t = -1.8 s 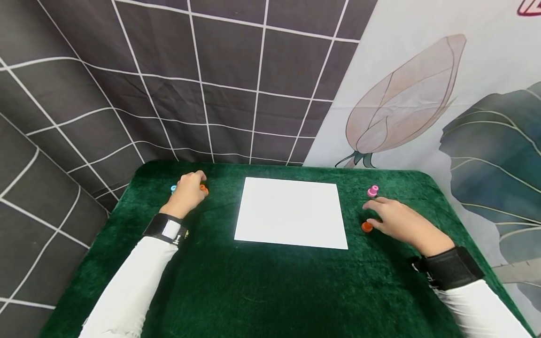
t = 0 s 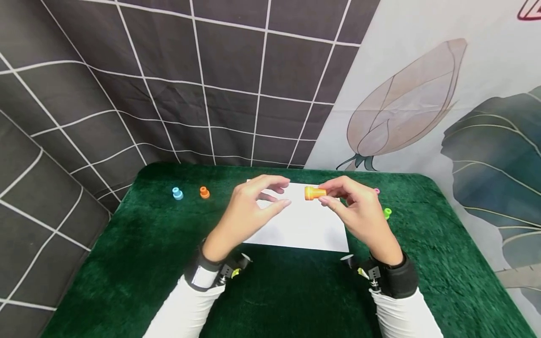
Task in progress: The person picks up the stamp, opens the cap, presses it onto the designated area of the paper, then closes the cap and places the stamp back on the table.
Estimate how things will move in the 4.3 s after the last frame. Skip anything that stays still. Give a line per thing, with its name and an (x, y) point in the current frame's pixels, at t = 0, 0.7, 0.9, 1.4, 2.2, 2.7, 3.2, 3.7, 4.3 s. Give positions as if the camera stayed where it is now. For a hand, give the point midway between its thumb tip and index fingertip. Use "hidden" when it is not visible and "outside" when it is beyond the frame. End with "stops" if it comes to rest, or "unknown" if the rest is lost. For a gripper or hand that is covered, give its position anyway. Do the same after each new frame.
orange stamp: (315, 193) (307, 198) (307, 199) (319, 196) (308, 195) (301, 194) (295, 197) stops
orange stamp cap: (307, 193) (298, 197) (298, 198) (279, 189) (258, 184) stops
left hand: (292, 193) (304, 199) (303, 200) (286, 190) (263, 183) stops
right hand: (325, 196) (316, 201) (315, 201) (324, 199) (315, 198) (305, 195) (297, 196) (297, 197) (295, 199)

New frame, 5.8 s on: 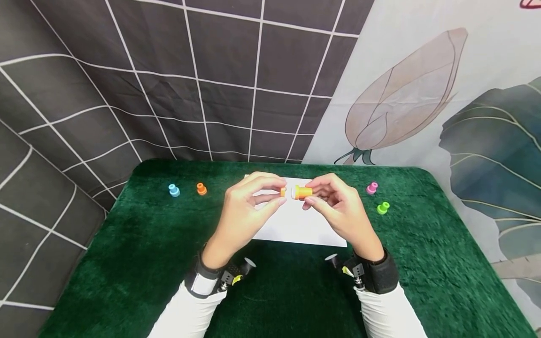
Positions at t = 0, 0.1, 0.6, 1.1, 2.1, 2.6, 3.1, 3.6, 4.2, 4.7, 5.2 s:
orange stamp: (303, 192) (302, 193) (298, 195) (295, 196) (269, 189) (228, 182) (229, 190) stops
pink stamp: (372, 189) (372, 189) (372, 189) (372, 189) (372, 189) (372, 189) (372, 189) (372, 189) (372, 189) (371, 188) (358, 181)
left hand: (289, 194) (290, 195) (294, 197) (294, 200) (272, 189) (232, 183) (232, 188) (231, 185) (251, 194) (262, 217) (271, 206)
right hand: (310, 195) (309, 196) (304, 197) (302, 200) (312, 194) (332, 200) (376, 192) (392, 185) (379, 182) (375, 187) (361, 181)

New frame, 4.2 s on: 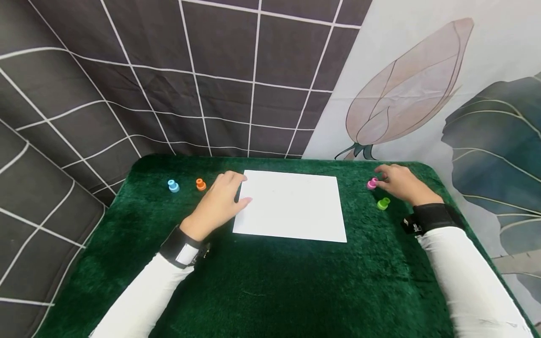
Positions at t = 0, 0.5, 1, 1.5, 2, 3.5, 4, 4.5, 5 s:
pink stamp: (372, 183) (371, 184) (358, 177) (330, 177) (317, 188) (320, 186) (312, 185) (310, 189) (310, 190)
pink stamp cap: hidden hidden hidden (323, 177) (306, 187) (272, 175) (267, 175) stops
left hand: (251, 190) (261, 213) (270, 202) (292, 191) (310, 188) (277, 177) (273, 175) stops
right hand: (379, 177) (375, 183) (361, 176) (338, 180) (323, 190) (323, 187) (314, 185) (313, 191) (311, 192)

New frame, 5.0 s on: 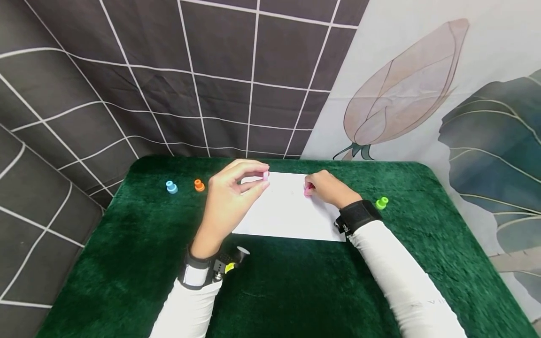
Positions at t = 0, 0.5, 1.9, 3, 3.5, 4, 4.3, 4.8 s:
pink stamp: (309, 190) (310, 186) (304, 189) (285, 195) (210, 200) (181, 206) stops
pink stamp cap: (266, 176) hidden (293, 189) hidden hidden hidden hidden hidden
right hand: (310, 192) (311, 187) (309, 190) (305, 197) (342, 194) (368, 197) (383, 194) (391, 192)

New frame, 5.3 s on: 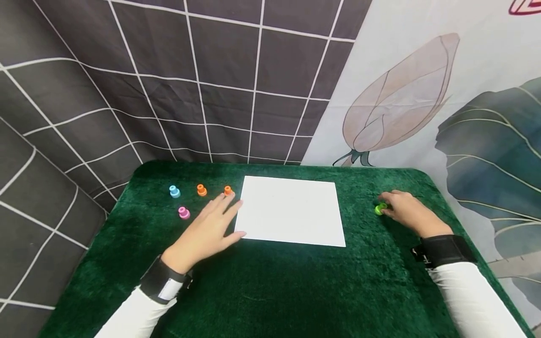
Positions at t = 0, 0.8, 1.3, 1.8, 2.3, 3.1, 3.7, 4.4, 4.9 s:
green stamp: (380, 208) (353, 198) (324, 192) (314, 195) (311, 195) (328, 188) (326, 194) stops
green stamp cap: hidden (347, 200) (316, 194) (304, 196) (301, 195) (271, 176) (250, 168) stops
left hand: (246, 219) (274, 210) (306, 194) (311, 196) (308, 195) (275, 177) (254, 168) (249, 167) (249, 167)
right hand: (385, 208) (359, 198) (332, 193) (320, 198) (318, 198) (334, 189) (331, 195) (328, 199) (327, 200)

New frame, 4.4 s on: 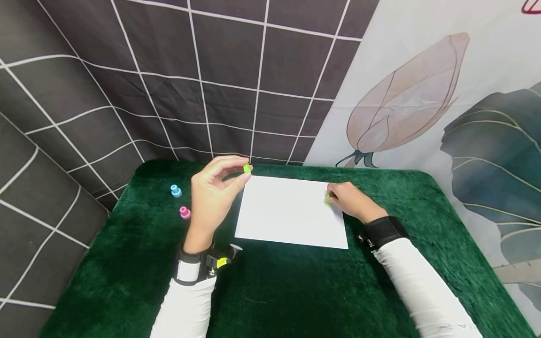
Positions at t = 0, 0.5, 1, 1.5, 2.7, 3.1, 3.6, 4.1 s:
green stamp: (328, 199) (327, 199) (337, 182) (334, 183) (312, 201) (308, 205) (284, 196) hidden
green stamp cap: (248, 168) (248, 169) (258, 173) (280, 185) (302, 201) (298, 205) hidden hidden
left hand: (251, 168) (251, 168) (263, 173) (287, 188) (308, 204) (310, 209) (288, 197) unknown
right hand: (330, 200) (330, 201) (340, 186) (340, 186) (318, 203) (314, 208) (317, 202) unknown

